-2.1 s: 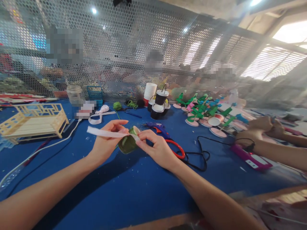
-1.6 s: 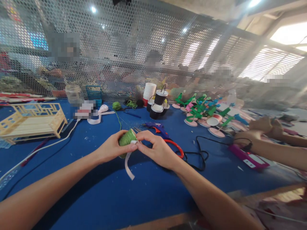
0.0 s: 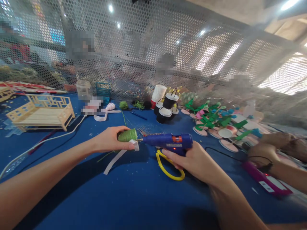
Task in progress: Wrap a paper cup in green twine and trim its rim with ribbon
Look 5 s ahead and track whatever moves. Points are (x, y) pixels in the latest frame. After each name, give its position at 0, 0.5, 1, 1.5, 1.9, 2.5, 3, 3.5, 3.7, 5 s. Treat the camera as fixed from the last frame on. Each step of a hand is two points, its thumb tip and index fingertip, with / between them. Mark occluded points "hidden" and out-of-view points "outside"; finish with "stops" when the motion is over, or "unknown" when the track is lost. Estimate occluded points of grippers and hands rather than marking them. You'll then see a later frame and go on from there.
paper cup wrapped in green twine: (127, 136) (127, 135) (129, 137) (128, 136) (129, 140) (129, 138) (130, 139) (128, 136) (128, 135) (124, 128)
short white ribbon strip: (118, 157) (116, 156) (118, 157) (117, 156) (115, 159) (114, 158) (113, 160) (119, 155) (120, 154) (120, 143)
blue hot glue gun: (170, 142) (168, 141) (169, 140) (169, 142) (170, 139) (171, 140) (172, 137) (174, 141) (174, 140) (167, 128)
left hand: (134, 146)/(131, 133) (135, 145)/(131, 133) (135, 149)/(133, 135) (135, 147)/(132, 134) (136, 152)/(135, 134) (134, 151)/(133, 130) (134, 152)/(135, 130) (135, 148)/(133, 134) (136, 147)/(133, 132) (131, 129)/(126, 124)
right hand: (161, 151)/(166, 155) (161, 150)/(167, 155) (162, 148)/(170, 156) (161, 150)/(168, 156) (160, 148)/(166, 152) (161, 149)/(169, 155) (161, 146)/(165, 149) (163, 151)/(175, 158) (163, 150)/(174, 158) (164, 136)/(160, 126)

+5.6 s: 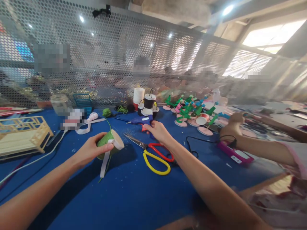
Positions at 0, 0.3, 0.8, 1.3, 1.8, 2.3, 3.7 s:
paper cup wrapped in green twine: (110, 142) (111, 144) (115, 143) (126, 142) (120, 160) (118, 168) (116, 180)
short white ribbon strip: (106, 157) (107, 159) (118, 159) (118, 142) (121, 150) (122, 156) (122, 162)
blue hot glue gun: (143, 121) (143, 129) (135, 134) stops
left hand: (115, 142)/(113, 137) (116, 146)/(115, 140) (122, 151)/(119, 139) (119, 147)/(119, 141) (112, 144)/(109, 148) (113, 148)/(108, 152) (113, 155)/(108, 156)
right hand: (144, 126)/(144, 129) (144, 130)/(145, 135) (125, 147)/(125, 148) (133, 145)/(134, 149) (128, 157)/(128, 159) (127, 164)/(127, 166) (126, 172)/(127, 174)

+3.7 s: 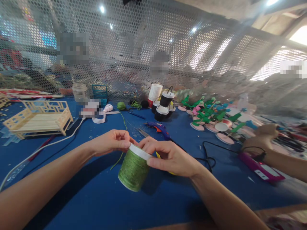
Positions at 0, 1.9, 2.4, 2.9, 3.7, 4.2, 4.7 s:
paper cup wrapped in green twine: (135, 168) (140, 154) (141, 153) stops
short white ribbon strip: (140, 153) (132, 157) (132, 158) (132, 156) stops
long translucent glue stick: hidden hidden hidden (72, 113) (162, 133) (168, 126) (161, 122)
right hand: (147, 162)/(147, 165) (139, 156)/(140, 155) (139, 155)/(139, 154) (157, 132)/(155, 134) (149, 129)/(146, 138) (160, 123)/(160, 131) (161, 116)/(155, 124)

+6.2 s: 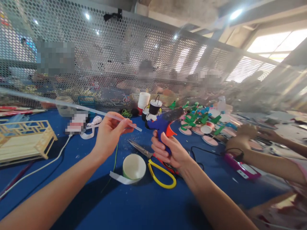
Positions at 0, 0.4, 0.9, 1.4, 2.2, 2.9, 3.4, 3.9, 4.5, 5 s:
paper cup wrapped in green twine: (134, 168) (134, 168) (134, 168) (134, 168) (134, 168) (134, 168) (134, 168) (134, 168) (122, 157) (121, 153)
short white ribbon strip: (122, 180) (122, 180) (122, 180) (122, 180) (122, 180) (122, 180) (128, 181) (131, 180) (122, 158) (119, 157)
blue hot glue gun: (164, 123) (163, 125) (160, 128) (157, 129) (184, 121) (212, 121) (167, 117) (202, 98) (152, 141) (150, 142)
long translucent glue stick: (67, 105) (74, 126) (79, 132) (80, 159) (140, 124) (168, 127) (252, 153) (283, 112) (205, 149) (191, 147)
left hand: (131, 118)/(124, 118) (136, 121)/(128, 122) (138, 126)/(130, 126) (140, 133)/(135, 133) (138, 133)/(136, 132) (129, 158)/(127, 149) (130, 197)/(133, 154) (136, 190)/(136, 155) (121, 168)/(124, 150) (118, 161)/(117, 155)
right hand: (161, 133)/(155, 137) (168, 127)/(165, 141) (162, 130)/(163, 140) (158, 133)/(160, 143) (174, 139)/(162, 125) (211, 134)/(191, 126) (161, 124)/(164, 123) (189, 109)/(192, 107) (148, 152)/(146, 154) (145, 151)/(144, 156)

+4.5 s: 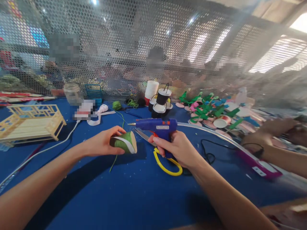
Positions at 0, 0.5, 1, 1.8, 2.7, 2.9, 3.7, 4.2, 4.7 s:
paper cup wrapped in green twine: (126, 142) (124, 139) (122, 140) (124, 135) (121, 130) stops
short white ribbon strip: (126, 142) (122, 142) (117, 156) (121, 154) (116, 134) (115, 148) (140, 141) (144, 142) (143, 139)
blue hot glue gun: (157, 127) (155, 128) (153, 129) (153, 130) (158, 132) stops
long translucent glue stick: (218, 135) (201, 134) (200, 135) (201, 139) (221, 137) (220, 134) (219, 138) stops
left hand: (124, 151)/(127, 136) (122, 146)/(120, 140) (120, 149)/(119, 141) (131, 140)/(123, 130) (125, 140)/(120, 123) (126, 139)/(120, 124) (125, 136)/(120, 123) stops
right hand: (152, 137)/(150, 140) (149, 137)/(148, 142) (147, 137)/(147, 143) (146, 137)/(146, 143) (151, 141)/(158, 148) stops

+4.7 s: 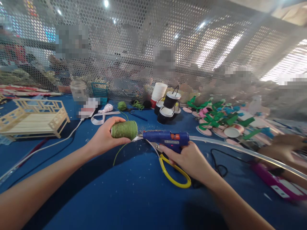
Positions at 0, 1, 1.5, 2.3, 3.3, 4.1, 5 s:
paper cup wrapped in green twine: (124, 131) (126, 134) (124, 132) (127, 135) (123, 131) (132, 140) (134, 144)
short white ribbon strip: (150, 143) (144, 147) (153, 144) (145, 159) (145, 149) (158, 160) (146, 139)
blue hot glue gun: (167, 139) (170, 135) (168, 138) (169, 134) (155, 130) (159, 131) (159, 131)
long translucent glue stick: (247, 151) (253, 153) (252, 152) (254, 152) (206, 146) stops
left hand: (130, 139)/(125, 122) (130, 144)/(128, 126) (130, 141)/(126, 125) (129, 145)/(128, 127) (128, 141)/(125, 125) (139, 150)/(133, 133) (140, 155)/(135, 135)
right hand: (159, 145)/(166, 153) (162, 143)/(173, 157) (161, 145)/(165, 153) (161, 141)/(172, 157) (157, 132)/(161, 135) (142, 147)/(147, 151) (144, 145)/(146, 149)

